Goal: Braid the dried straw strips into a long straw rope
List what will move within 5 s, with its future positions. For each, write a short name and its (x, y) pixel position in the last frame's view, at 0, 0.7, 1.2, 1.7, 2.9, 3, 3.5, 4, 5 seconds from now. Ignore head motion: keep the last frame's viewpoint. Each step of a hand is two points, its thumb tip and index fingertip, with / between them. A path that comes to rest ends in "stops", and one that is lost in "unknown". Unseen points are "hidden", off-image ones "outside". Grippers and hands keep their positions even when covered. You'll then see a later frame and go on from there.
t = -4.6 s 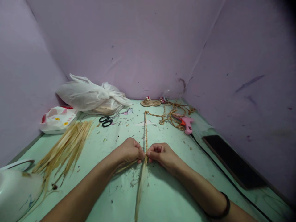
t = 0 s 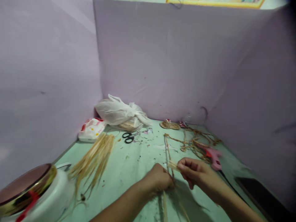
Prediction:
braided straw rope: (172, 168) (176, 163) stops
dried straw strip: (185, 171) (193, 188) (193, 194) (192, 195) (193, 196) (193, 197) (210, 207) (214, 217) outside
right hand: (176, 163)/(180, 171) (186, 180)/(183, 182) (184, 183)/(185, 187) (182, 183)/(181, 180) (182, 185)/(178, 192) (182, 185)/(179, 192) (183, 189)/(182, 194) (183, 188)/(182, 193) (177, 184)/(182, 189)

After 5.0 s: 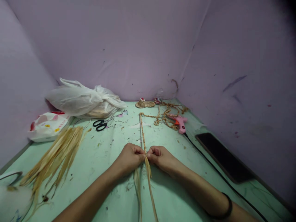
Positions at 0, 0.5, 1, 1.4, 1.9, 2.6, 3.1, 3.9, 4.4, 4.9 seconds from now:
braided straw rope: (144, 139) (144, 139) (143, 140) (145, 139) (145, 140) (145, 144) stops
left hand: (145, 158)/(146, 162) (143, 159)/(144, 161) (143, 160)/(142, 168) (150, 181)/(153, 176) (147, 155)/(148, 155) (149, 167)/(149, 170) (149, 167)/(149, 169) (148, 167)/(145, 169) (145, 169)/(143, 173) unknown
right hand: (146, 156)/(149, 159) (146, 157)/(148, 158) (147, 158)/(148, 159) (147, 157)/(149, 160) (147, 156)/(150, 159) (149, 164)/(150, 164) (153, 163)/(153, 164) (149, 161)/(149, 163) (149, 164)/(151, 165) (150, 165)/(151, 163)

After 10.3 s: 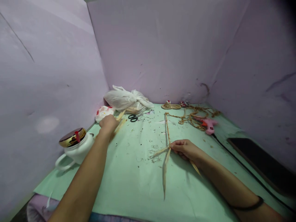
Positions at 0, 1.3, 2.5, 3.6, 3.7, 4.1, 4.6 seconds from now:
dried straw strip: (118, 118) (149, 152) (153, 158) (184, 176) (186, 178) (177, 176) (173, 173)
left hand: (120, 123)/(115, 122) (158, 148)/(159, 148) (170, 148)/(166, 149) (178, 146)/(176, 151) (177, 145)/(175, 150) (174, 146)/(174, 150) (172, 144)/(171, 148)

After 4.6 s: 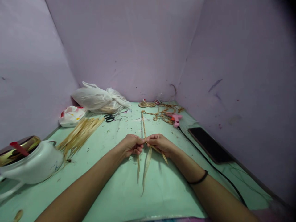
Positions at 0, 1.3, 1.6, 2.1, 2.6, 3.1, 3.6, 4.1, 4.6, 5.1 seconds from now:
dried straw strip: (146, 168) (144, 170) (145, 174) hidden hidden hidden hidden hidden hidden hidden
left hand: (146, 141)/(145, 145) (146, 144)/(142, 146) (146, 146)/(142, 146) (143, 145)/(142, 145) (145, 145)/(143, 146) (140, 146)/(141, 149) (150, 158)/(151, 158) (142, 140)/(143, 142) (143, 147)/(140, 147) (143, 147)/(140, 149)
right hand: (144, 142)/(148, 145) (148, 144)/(146, 145) (147, 145)/(148, 147) (145, 150)/(144, 152) (144, 144)/(145, 143) (144, 145)/(147, 147) (143, 143)/(145, 144) (142, 142)/(144, 145) (145, 144)/(144, 147) (145, 150)/(145, 152)

